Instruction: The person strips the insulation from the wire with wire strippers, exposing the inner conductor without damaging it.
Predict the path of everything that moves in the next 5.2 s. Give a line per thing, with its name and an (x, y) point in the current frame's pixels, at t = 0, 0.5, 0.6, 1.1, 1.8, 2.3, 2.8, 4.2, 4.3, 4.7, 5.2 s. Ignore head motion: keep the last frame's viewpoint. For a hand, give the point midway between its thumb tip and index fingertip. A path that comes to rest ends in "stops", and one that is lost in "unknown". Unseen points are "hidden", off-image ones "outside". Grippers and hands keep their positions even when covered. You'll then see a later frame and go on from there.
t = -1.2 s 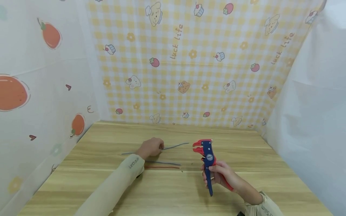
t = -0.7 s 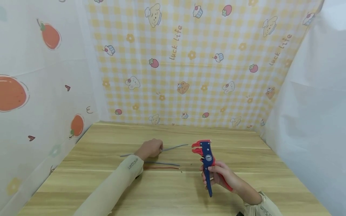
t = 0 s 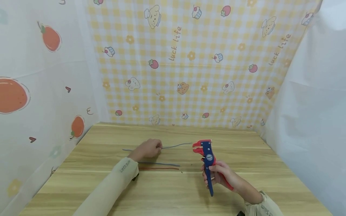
red and blue wire stripper: (209, 160) (211, 158) (211, 157) (212, 157) (212, 158) (213, 159) (214, 157) (209, 157) (209, 155) (208, 152) (204, 152)
thin blue wire: (162, 148) (165, 145) (165, 144) (165, 144) (166, 145) (165, 145) (166, 145) (157, 157) stops
left hand: (159, 151) (163, 147) (163, 147) (163, 146) (163, 147) (163, 147) (163, 147) (154, 159) (154, 159) (158, 149) (159, 147)
right hand: (204, 170) (206, 168) (206, 167) (207, 167) (206, 168) (206, 170) (207, 170) (205, 164) (204, 163) (203, 155) (201, 155)

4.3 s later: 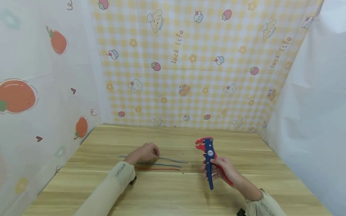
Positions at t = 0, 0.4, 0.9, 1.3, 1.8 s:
left hand: (156, 159) (160, 150) stops
right hand: (205, 163) (204, 155) (202, 156) (203, 156) (205, 157)

